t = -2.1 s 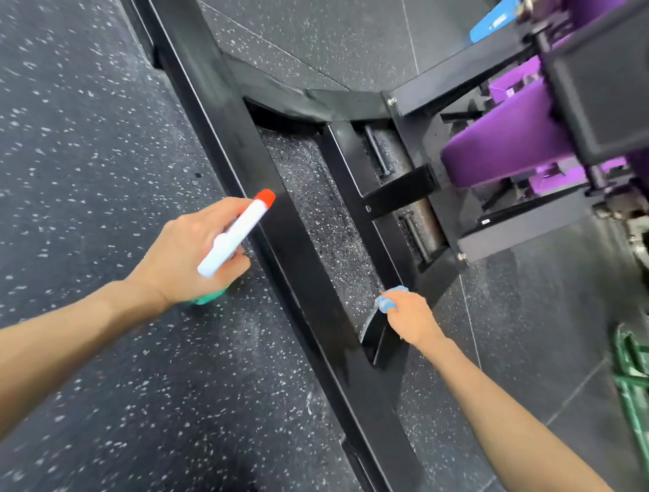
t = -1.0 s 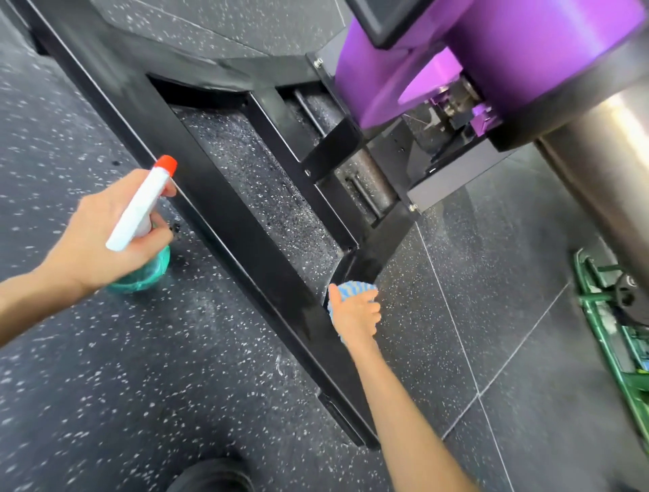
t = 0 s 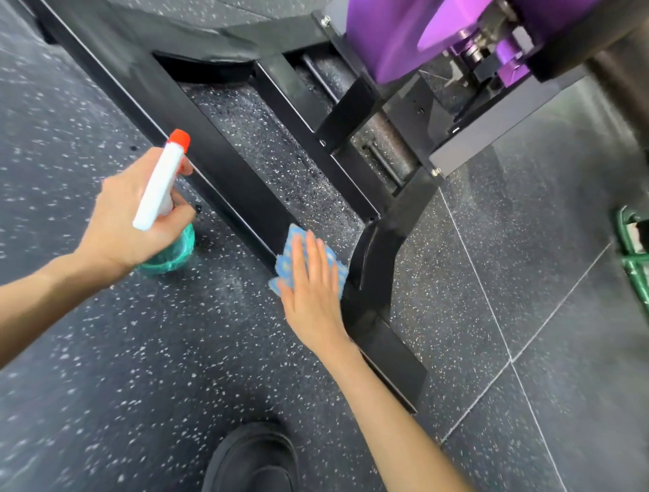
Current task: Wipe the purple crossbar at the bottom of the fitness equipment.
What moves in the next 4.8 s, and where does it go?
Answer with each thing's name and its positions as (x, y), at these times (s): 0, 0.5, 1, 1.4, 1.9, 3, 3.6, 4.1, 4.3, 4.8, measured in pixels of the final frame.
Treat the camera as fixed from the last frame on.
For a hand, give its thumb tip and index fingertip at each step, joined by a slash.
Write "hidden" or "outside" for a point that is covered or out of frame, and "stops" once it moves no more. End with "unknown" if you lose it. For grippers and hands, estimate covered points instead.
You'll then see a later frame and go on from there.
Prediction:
teal spray bottle with white and red nozzle: (162, 215) (116, 209) outside outside outside (236, 249) (158, 220) outside hidden hidden
blue and white striped cloth: (308, 266) (292, 243) (116, 47) outside (248, 195) (411, 376) (297, 246) (125, 147) outside hidden
left hand: (181, 206)/(191, 171) (126, 193)/(126, 156) outside outside outside (271, 247)/(295, 224) (190, 205)/(205, 175) outside outside unknown
right hand: (292, 292)/(309, 249) (253, 265)/(282, 217) (76, 61)/outside (50, 34)/outside (225, 230)/(229, 174) (384, 385)/(407, 347) (247, 243)/(281, 200) (128, 159)/(106, 120) outside unknown

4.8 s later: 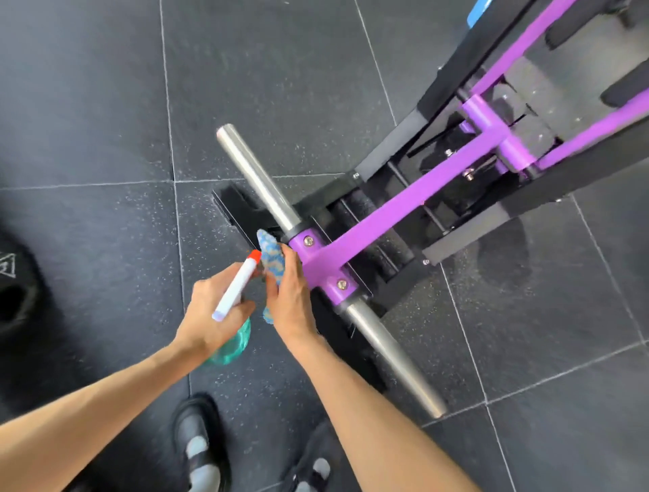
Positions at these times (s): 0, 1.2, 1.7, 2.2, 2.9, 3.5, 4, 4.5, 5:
teal spray bottle with white and red nozzle: (231, 312) (493, 278) (463, 252) (442, 258) (382, 309) (398, 334) (399, 329) (399, 299) (411, 282)
blue and white striped cloth: (272, 264) (539, 229) (474, 208) (432, 196) (355, 241) (350, 256) (337, 248) (382, 217) (388, 223)
left hand: (251, 304)/(272, 274) (498, 255)/(492, 248) (455, 238)/(457, 235) (441, 246)/(424, 245) (386, 295)/(373, 289) (399, 323)/(385, 314) (396, 316)/(393, 306) (404, 287)/(392, 276) (418, 268)/(407, 259)
right hand: (274, 271)/(285, 244) (542, 212)/(533, 207) (474, 203)/(464, 193) (434, 207)/(418, 213) (352, 263)/(339, 273) (348, 273)/(336, 265) (329, 271)/(327, 247) (374, 233)/(380, 215) (387, 230)/(384, 228)

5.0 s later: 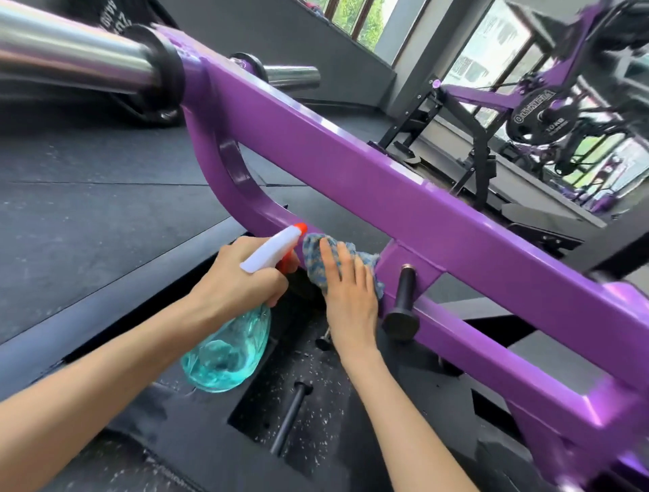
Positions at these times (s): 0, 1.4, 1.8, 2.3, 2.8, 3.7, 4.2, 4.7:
teal spray bottle with white and red nozzle: (238, 314) (380, 398) (338, 394) (324, 393) (429, 403) (438, 389) (441, 366) (313, 292)
blue and white striped cloth: (340, 266) (526, 379) (450, 332) (465, 340) (559, 289) outside (617, 308) (524, 259)
left hand: (278, 293)/(290, 277) (421, 380)/(431, 372) (372, 373)/(380, 362) (360, 373)/(373, 361) (475, 378)/(479, 368) (497, 369)/(526, 344) (510, 347)/(532, 330) (376, 222)/(369, 205)
right hand: (330, 287)/(325, 249) (507, 363)/(531, 345) (446, 326)/(448, 311) (445, 337)/(453, 322) (543, 278)/(565, 245) outside (583, 270)/(579, 279) (472, 259)/(506, 218)

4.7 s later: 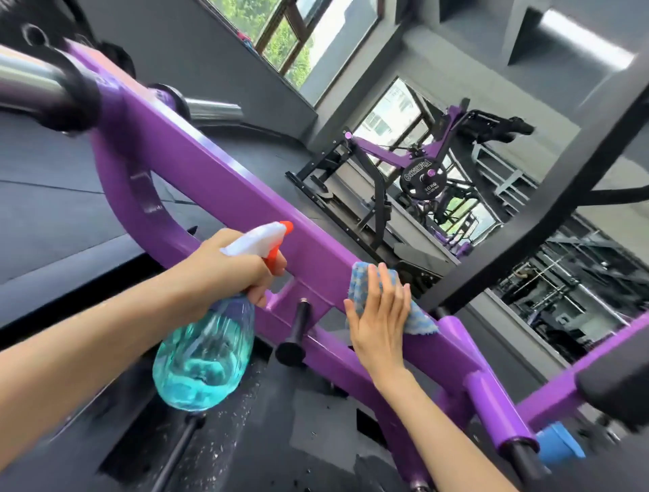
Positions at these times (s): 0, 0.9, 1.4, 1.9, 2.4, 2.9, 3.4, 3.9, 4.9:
teal spray bottle with white and red nozzle: (216, 325) outside (24, 341) outside outside outside outside outside outside
blue and white striped cloth: (387, 299) (267, 273) (201, 259) (200, 253) (197, 260) (172, 376) (136, 373) (6, 441) outside
left hand: (276, 269)/(275, 249) (17, 259)/(37, 211) (85, 291)/(119, 261) (40, 292)/(82, 241) (56, 366)/(82, 344) outside/(37, 474) outside outside outside

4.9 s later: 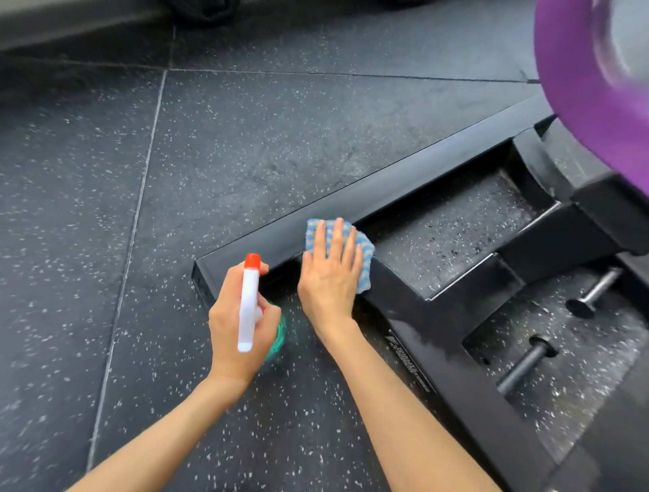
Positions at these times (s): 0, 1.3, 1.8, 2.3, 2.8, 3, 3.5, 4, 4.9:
teal spray bottle with white and red nozzle: (257, 317) (333, 303) (326, 304) (326, 295) (328, 296) (328, 294) (325, 294) (278, 292) (548, 392)
blue and white striped cloth: (339, 254) (404, 324) (458, 272) (537, 229) (543, 235) (519, 253) (430, 295) (326, 252) (531, 455)
left hand: (259, 304)/(267, 269) (353, 292)/(353, 259) (333, 287)/(334, 252) (334, 275)/(339, 248) (337, 278)/(341, 247) (338, 273)/(342, 245) (336, 276)/(343, 244) (288, 287)/(303, 244) (603, 420)/(641, 438)
right hand: (316, 255)/(333, 231) (389, 338)/(385, 308) (447, 283)/(443, 266) (537, 254)/(504, 225) (537, 267)/(509, 236) (530, 273)/(501, 238) (424, 312)/(419, 285) (319, 266)/(322, 236) outside/(543, 440)

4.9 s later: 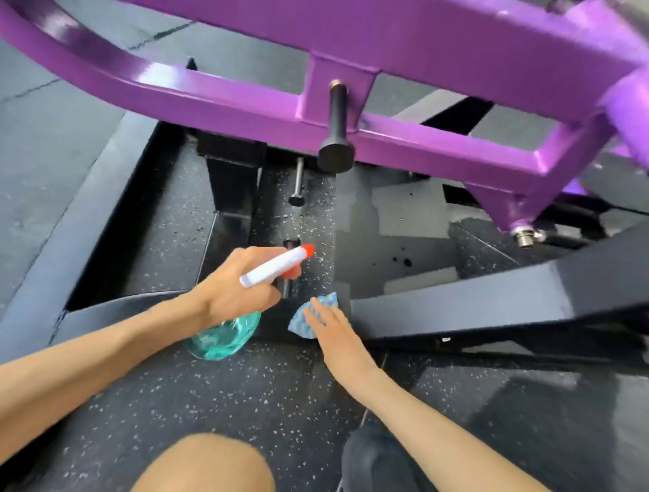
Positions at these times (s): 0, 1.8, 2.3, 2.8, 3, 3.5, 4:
teal spray bottle with white and red nozzle: (238, 306) (282, 269) (285, 270) (270, 274) (270, 283) (338, 275) (367, 269)
blue and white striped cloth: (313, 315) hidden hidden (321, 313) (338, 309) (453, 285) (390, 322)
left hand: (270, 294)/(293, 283) (300, 268)/(320, 240) (301, 263)/(322, 233) (288, 271)/(308, 242) (287, 283)/(311, 259) (378, 261)/(401, 246) (410, 253)/(433, 228)

